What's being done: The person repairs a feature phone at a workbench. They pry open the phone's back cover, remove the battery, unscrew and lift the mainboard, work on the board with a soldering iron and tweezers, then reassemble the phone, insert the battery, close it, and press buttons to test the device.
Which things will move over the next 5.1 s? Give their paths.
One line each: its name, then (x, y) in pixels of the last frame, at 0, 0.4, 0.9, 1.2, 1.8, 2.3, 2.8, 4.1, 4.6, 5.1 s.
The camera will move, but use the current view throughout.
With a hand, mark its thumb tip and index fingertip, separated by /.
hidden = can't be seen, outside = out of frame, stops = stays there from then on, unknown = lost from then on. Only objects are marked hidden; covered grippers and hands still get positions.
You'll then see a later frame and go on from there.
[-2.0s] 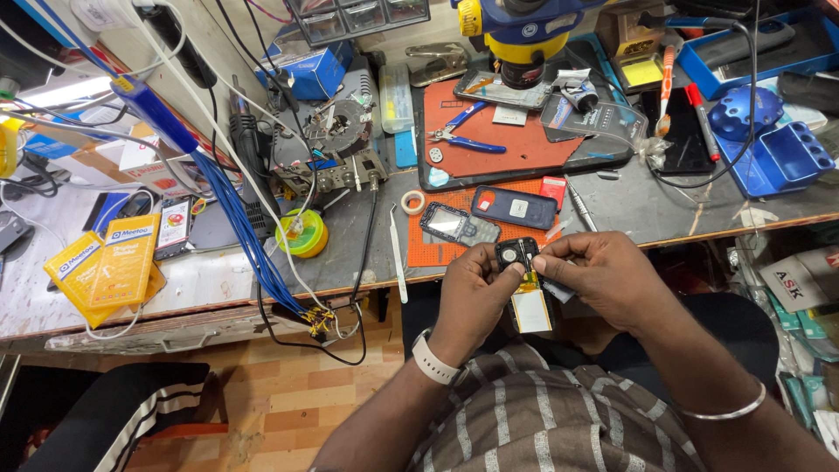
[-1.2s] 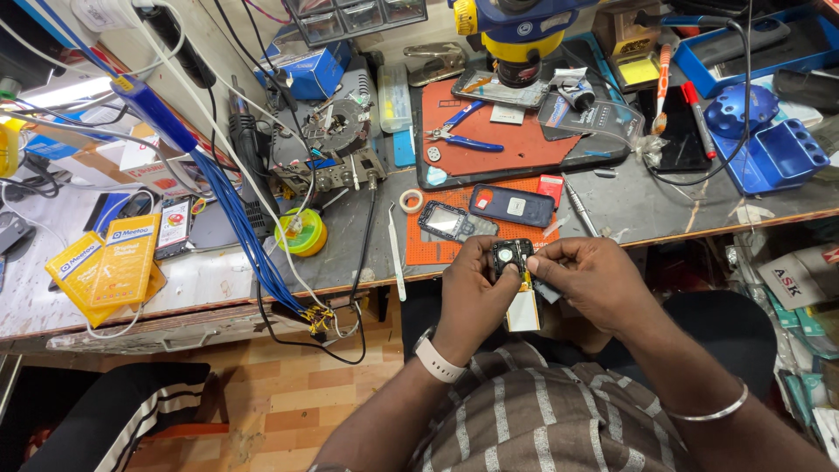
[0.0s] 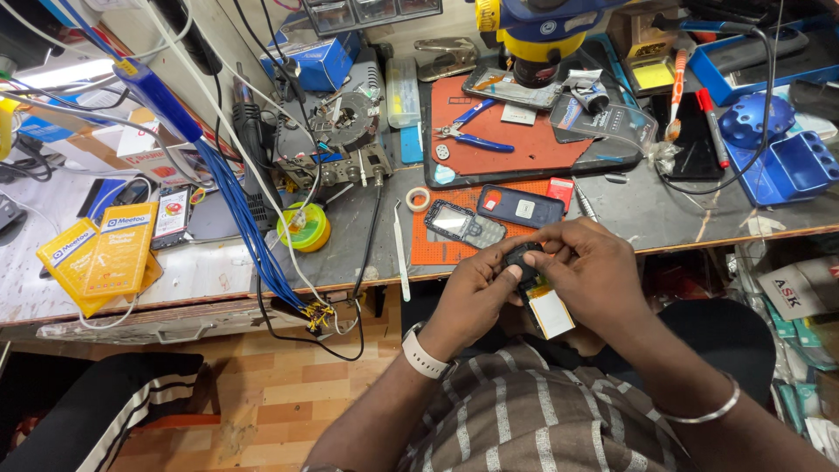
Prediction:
black feature phone body: (535, 282) (537, 280) (536, 281) (531, 292) (524, 279) (530, 254) (554, 237) (534, 260) (535, 260) (522, 273)
left hand: (518, 270)/(530, 241) (523, 273)/(529, 260) (524, 271)/(524, 265) (516, 263)/(519, 256) (510, 261)/(502, 226) (523, 276)/(522, 269) (524, 279)/(526, 244) (537, 281)/(528, 275) (534, 279)/(526, 283) (507, 250)/(517, 264)
right hand: (532, 262)/(543, 238) (541, 264)/(536, 256) (538, 264)/(531, 250) (537, 259)/(527, 252) (548, 269)/(534, 259) (545, 288)/(538, 273) (572, 264)/(546, 254) (565, 280)/(542, 282) (557, 281)/(537, 283) (544, 294)/(532, 278)

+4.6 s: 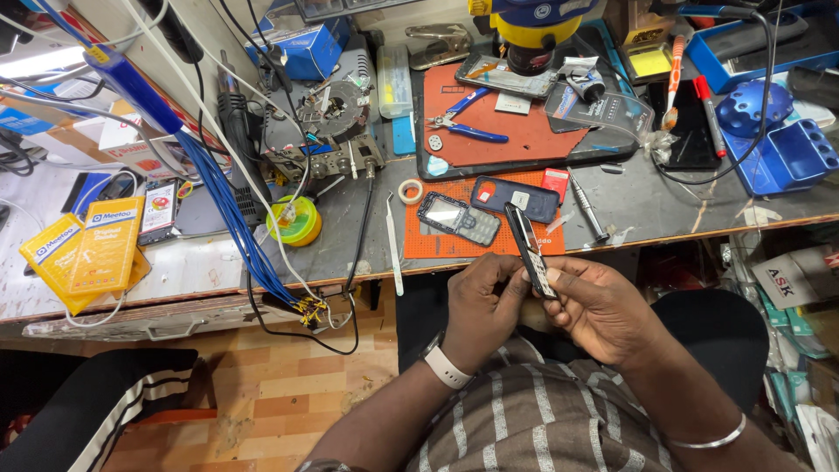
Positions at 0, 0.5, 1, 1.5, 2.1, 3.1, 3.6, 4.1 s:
black feature phone body: (530, 252) (517, 264) (459, 254) (427, 238) (473, 241) (509, 268) (522, 261) (501, 237)
phone front cover with keypad: (459, 219) (459, 219) (459, 219) (452, 210) (465, 244) (505, 274) (520, 266) (501, 239)
left hand: (528, 271)/(521, 275) (501, 242)/(512, 256) (447, 222)/(454, 235) (408, 221)/(419, 216) (449, 228)/(464, 220) (500, 257)/(506, 247) (509, 279)/(501, 270) (498, 279)/(496, 273)
right hand: (552, 273)/(532, 275) (539, 285)/(527, 270) (518, 250)/(521, 235) (486, 231)/(483, 221) (503, 256)/(499, 243) (519, 244)/(514, 234) (530, 245)/(524, 235) (514, 277)/(507, 266)

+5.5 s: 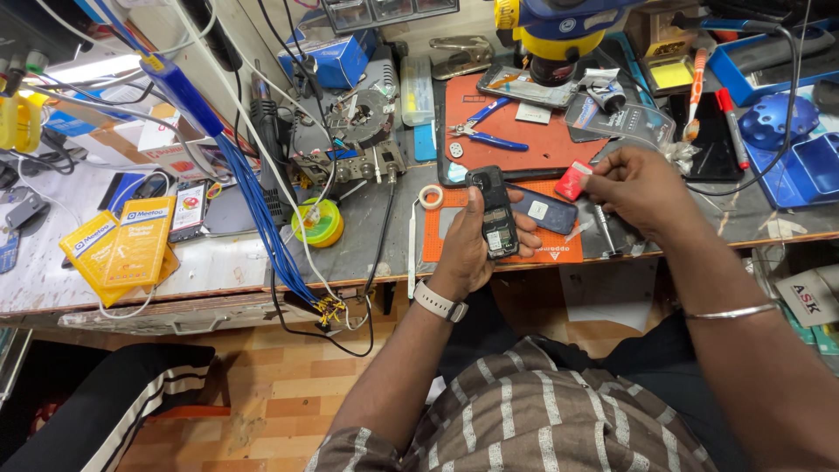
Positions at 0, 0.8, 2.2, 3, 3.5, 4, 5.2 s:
red phone battery: (574, 181) (499, 242) hidden hidden hidden hidden hidden
left hand: (468, 189)/(518, 198) (490, 195)/(515, 196) (499, 232)/(487, 192) (499, 233)/(488, 189) (495, 232)/(485, 191) (496, 232)/(484, 192) (495, 220)/(484, 182)
right hand: (584, 182)/(595, 178) (509, 247)/(501, 215) (612, 197)/(618, 181) (619, 196)/(622, 181) (620, 195)/(622, 184) (620, 197)/(623, 190) (608, 171)/(616, 172)

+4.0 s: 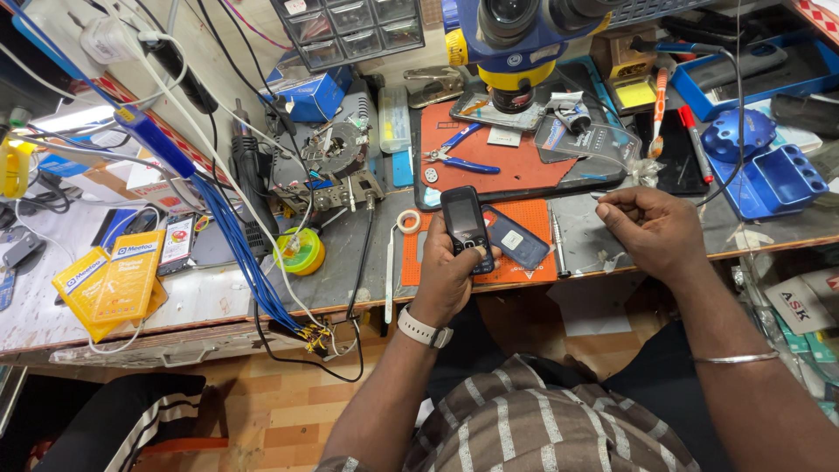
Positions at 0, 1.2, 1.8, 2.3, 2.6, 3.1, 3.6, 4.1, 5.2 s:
black feature phone body: (467, 229) (465, 218) (496, 220) (535, 233) (540, 228) (531, 233) (511, 224) (494, 227) (473, 218)
phone front cover with keypad: (467, 229) (468, 220) (496, 221) (528, 233) (530, 229) (524, 234) (509, 225) (492, 227) (471, 218)
left hand: (482, 250)/(468, 212) (481, 238)/(468, 202) (509, 240)/(497, 208) (545, 261)/(525, 219) (549, 252)/(530, 217) (537, 257)/(522, 220) (526, 247)/(508, 214) (509, 249)/(490, 210) (489, 231)/(469, 201)
right hand: (602, 210)/(605, 203) (587, 187)/(595, 187) (614, 197)/(624, 194) (660, 208)/(671, 211) (661, 201)/(673, 207) (647, 202)/(657, 207) (631, 197)/(642, 195) (625, 203)/(636, 200) (622, 208)/(634, 207)

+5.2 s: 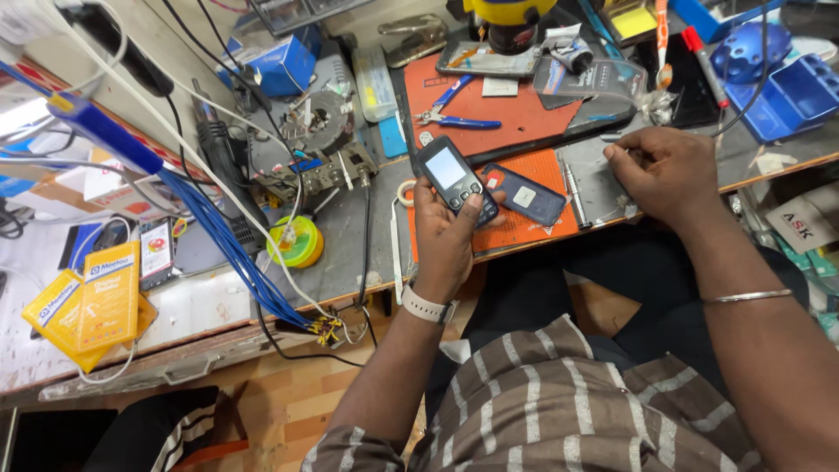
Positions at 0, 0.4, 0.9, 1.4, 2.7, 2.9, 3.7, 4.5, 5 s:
black feature phone body: (456, 182) (455, 196) (447, 207) (467, 200) (493, 204) (496, 197) (506, 203) stops
phone front cover with keypad: (456, 182) (456, 199) hidden hidden hidden hidden hidden hidden hidden
red phone battery: hidden hidden (456, 217) (472, 218) (498, 210) (495, 208) (505, 217) stops
silver precision screwdriver: (573, 193) (573, 193) (573, 193) hidden (572, 157) (565, 168) (575, 157) (626, 151) (619, 153)
left hand: (477, 193)/(452, 164) (477, 213)/(450, 184) (432, 203)/(473, 175) (431, 197)/(490, 182) (507, 212)/(470, 177) (503, 220)/(468, 184) (306, 126)/(305, 127) (491, 181)/(491, 178) (516, 189)/(505, 172)
right hand: (609, 152)/(621, 150) (619, 165)/(631, 166) (622, 160)/(636, 160) (496, 236)/(492, 200) (596, 154)/(594, 153) (579, 164)/(588, 157) (591, 156)/(600, 155) (632, 154)/(636, 140) (637, 144)/(634, 138)

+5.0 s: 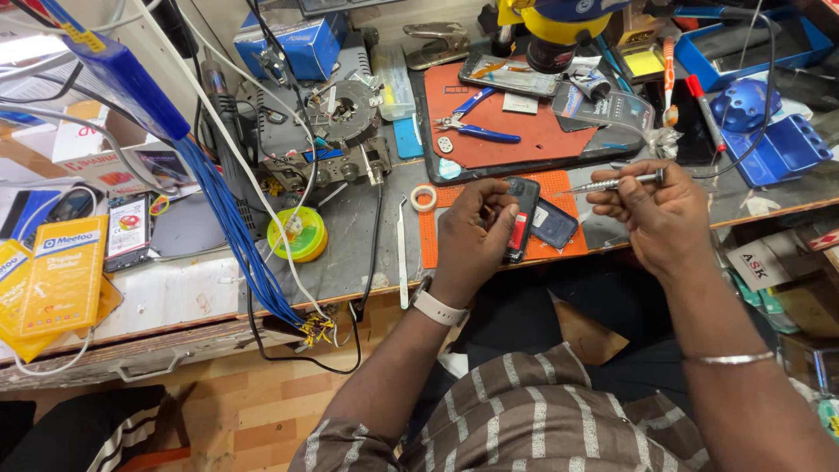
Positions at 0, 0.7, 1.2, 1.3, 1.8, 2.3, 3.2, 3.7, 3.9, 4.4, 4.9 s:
silver precision screwdriver: (615, 184) (564, 206) (565, 212) (567, 215) (586, 207) (576, 207) hidden hidden (584, 204) (577, 206) (587, 204)
left hand: (513, 206)/(504, 188) (504, 208)/(494, 184) (509, 213)/(499, 194) (491, 198)/(478, 183) (494, 203)/(481, 182) (512, 217)/(488, 175) (528, 211)/(508, 179) (523, 207)/(504, 174) (514, 211)/(495, 174) (506, 213)/(485, 177) (512, 211)/(482, 175)
right hand: (626, 178)/(623, 171) (579, 207)/(576, 200) (575, 210)/(573, 204) (576, 212)/(576, 207) (591, 208)/(592, 194) (583, 210)/(586, 192) (518, 215)/(518, 202) unknown

